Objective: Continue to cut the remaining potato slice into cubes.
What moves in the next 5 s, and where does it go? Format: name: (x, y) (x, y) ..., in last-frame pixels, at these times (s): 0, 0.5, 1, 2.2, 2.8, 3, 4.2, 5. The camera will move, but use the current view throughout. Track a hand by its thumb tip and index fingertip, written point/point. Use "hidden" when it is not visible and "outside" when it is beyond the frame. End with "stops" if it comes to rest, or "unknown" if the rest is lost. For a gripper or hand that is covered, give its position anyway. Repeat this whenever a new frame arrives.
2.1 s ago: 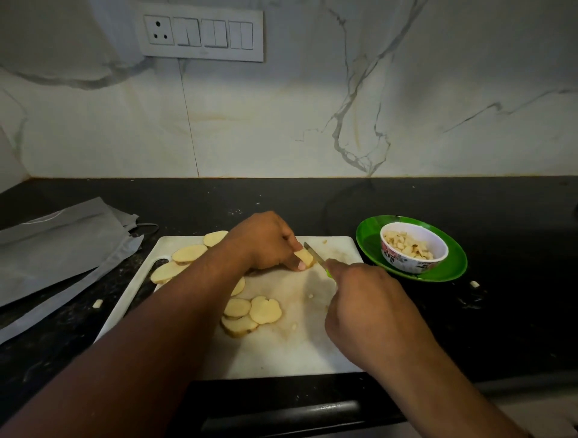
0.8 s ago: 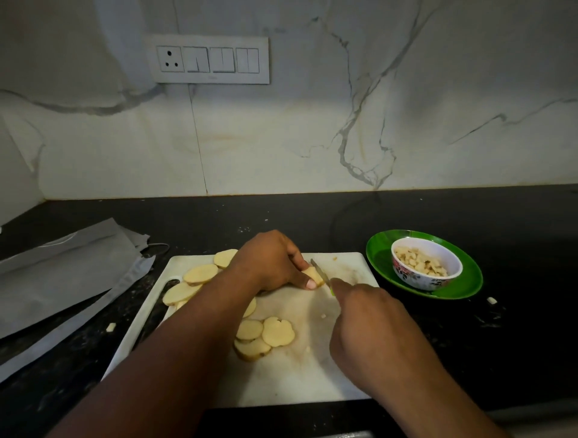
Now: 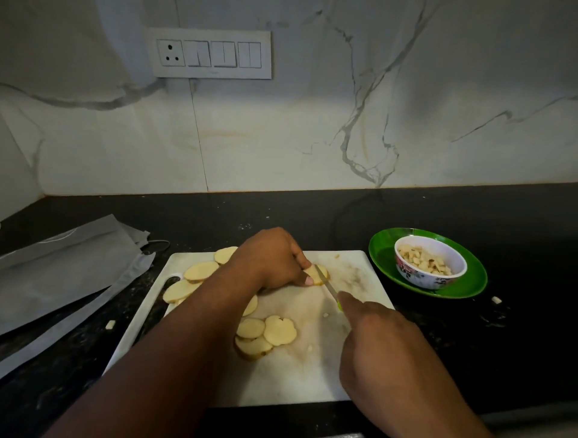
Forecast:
green-handled knife: (338, 303) (328, 288) (329, 285) (335, 298) (345, 320) (357, 276) (359, 283) (357, 285)
left hand: (312, 278)/(308, 265) (312, 279)/(309, 266) (312, 279)/(304, 273) (307, 277)/(307, 273) (307, 277)/(305, 275) (305, 274)/(301, 275) (309, 289)/(318, 263) (319, 286)/(325, 269)
right hand: (344, 325)/(333, 266) (334, 313)/(324, 261) (337, 311)/(325, 261) (335, 326)/(329, 261) (336, 340)/(328, 270) (360, 302)/(357, 249) (370, 300)/(361, 267) (367, 300)/(360, 263)

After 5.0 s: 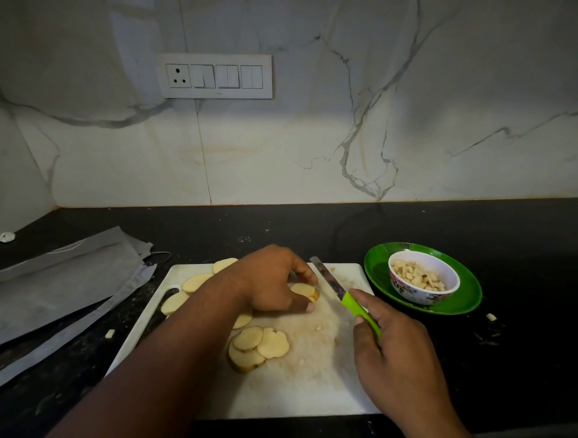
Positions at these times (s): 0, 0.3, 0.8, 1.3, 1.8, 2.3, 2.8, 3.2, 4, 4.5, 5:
green-handled knife: (347, 299) (346, 299) (336, 307) (327, 307) (332, 325) (321, 306) (332, 319) (333, 343) (336, 333) (325, 341) (311, 314)
left hand: (312, 300)/(319, 282) (307, 299)/(319, 283) (309, 300)/(308, 283) (309, 301)/(307, 288) (310, 302)/(305, 292) (310, 301)/(297, 294) (310, 301)/(298, 298) (309, 301)/(298, 296) (305, 300)/(298, 293) (305, 300)/(296, 291) (298, 294)/(299, 289)
right hand: (357, 314)/(351, 278) (356, 314)/(349, 279) (336, 331)/(326, 292) (331, 347)/(324, 313) (333, 362)/(324, 294) (327, 333)/(316, 279) (332, 341)/(321, 280) (333, 370)/(307, 322) (332, 397)/(317, 340) (326, 368)/(301, 321) (311, 331)/(303, 281)

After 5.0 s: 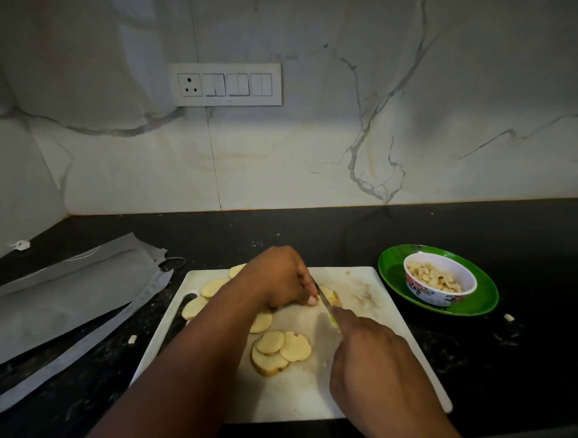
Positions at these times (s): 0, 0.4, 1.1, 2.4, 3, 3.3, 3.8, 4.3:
green-handled knife: (332, 317) (345, 343) (332, 320) (343, 306) stops
scalloped potato slice: (296, 347) (296, 347) (296, 347) (296, 347) (296, 347) (303, 328) (289, 310) (289, 310)
small oval potato slice: (270, 342) (270, 342) (270, 342) (270, 342) (270, 342) (270, 342) (269, 317) (266, 314)
left hand: (315, 298)/(316, 292) (316, 299)/(316, 292) (315, 302)/(311, 267) (315, 274)/(323, 266) (294, 366)/(307, 326) (295, 343)/(296, 324) (266, 335)/(289, 288) (263, 365)/(282, 324)
right hand: (333, 334)/(323, 285) (345, 374)/(322, 318) (336, 334)/(324, 290) (354, 327)/(337, 299) (350, 327)/(336, 298) stops

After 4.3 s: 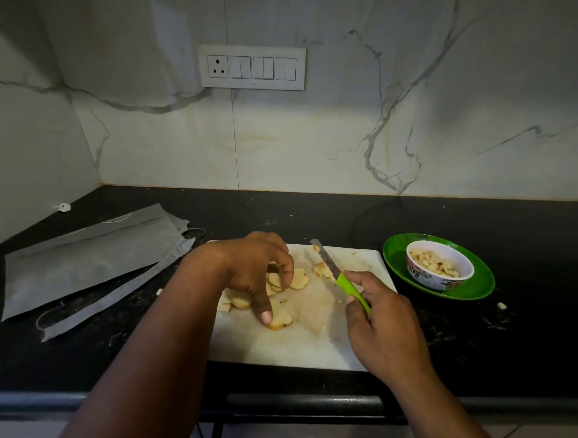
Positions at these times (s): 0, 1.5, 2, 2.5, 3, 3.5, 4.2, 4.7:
green-handled knife: (342, 280) (360, 293) (354, 290) (367, 318) (361, 318) (355, 311) (361, 321) (355, 320)
thick potato slice with peel: (278, 316) (319, 293) (330, 273) stops
left hand: (271, 322)/(290, 290) (316, 302)/(318, 282) (328, 274)/(330, 266) (329, 272)/(328, 268) (329, 271)/(328, 268) (330, 272)/(326, 270) (327, 271)/(322, 270) (322, 269)/(320, 267)
right hand: (348, 297)/(338, 271) (355, 306)/(352, 271) (352, 301)/(347, 265) (357, 310)/(355, 268) (350, 314)/(344, 273) (349, 336)/(335, 302) (347, 317)/(328, 290) (351, 325)/(346, 285)

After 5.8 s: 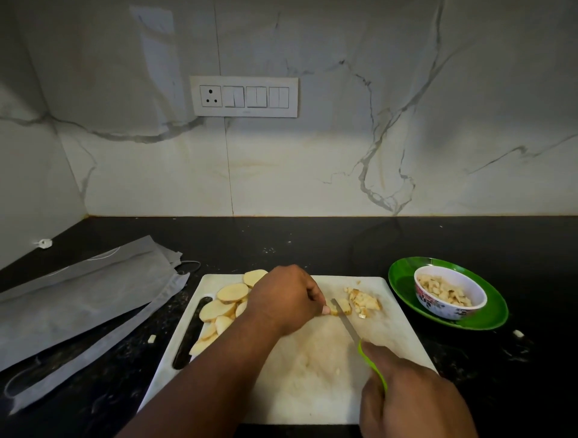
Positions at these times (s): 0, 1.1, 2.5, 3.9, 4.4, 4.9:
green-handled knife: (359, 344) (348, 334) (395, 318) (366, 333) (370, 336) (384, 369)
thick potato slice with peel: (339, 307) (339, 307) (345, 304) (342, 316) stops
left hand: (329, 303)/(325, 301) (329, 302)/(326, 302) (351, 308)/(357, 298) (334, 311)/(338, 312) (338, 313)/(337, 310) (340, 315)/(332, 308)
right hand: (354, 357)/(344, 314) (343, 361)/(335, 314) (397, 347)/(390, 314) (361, 361)/(346, 314) (368, 394)/(351, 347) (381, 353)/(363, 305)

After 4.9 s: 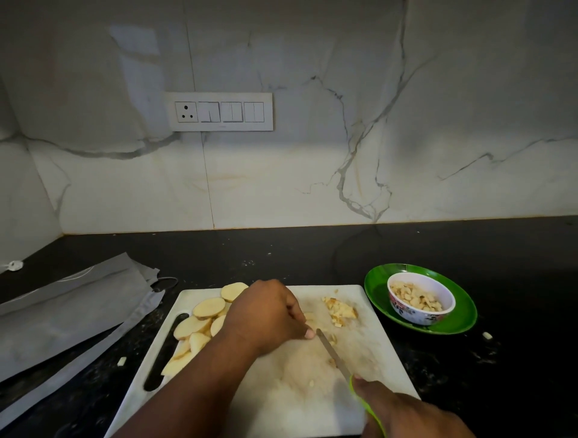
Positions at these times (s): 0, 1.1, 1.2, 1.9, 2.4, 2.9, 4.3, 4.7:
green-handled knife: (350, 379) (325, 350) (328, 356) (335, 347) (332, 349) (336, 346) (342, 348) (344, 348)
thick potato slice with peel: (315, 326) (311, 327) (312, 327) hidden hidden (331, 317) stops
large oval potato slice: (219, 326) hidden hidden hidden hidden hidden (228, 326) (243, 313)
left hand: (315, 326)/(307, 319) (304, 324)/(302, 320) (304, 324)/(302, 321) (324, 327)/(313, 325) (316, 330)/(308, 318) (312, 305)/(307, 293) (234, 340)/(243, 312) (254, 321)/(255, 307)
right hand: (345, 364)/(333, 316) (323, 368)/(315, 321) (328, 376)/(316, 329) (339, 388)/(330, 358) (341, 384)/(325, 355) (343, 386)/(331, 366) (349, 400)/(337, 357) (354, 398)/(342, 357)

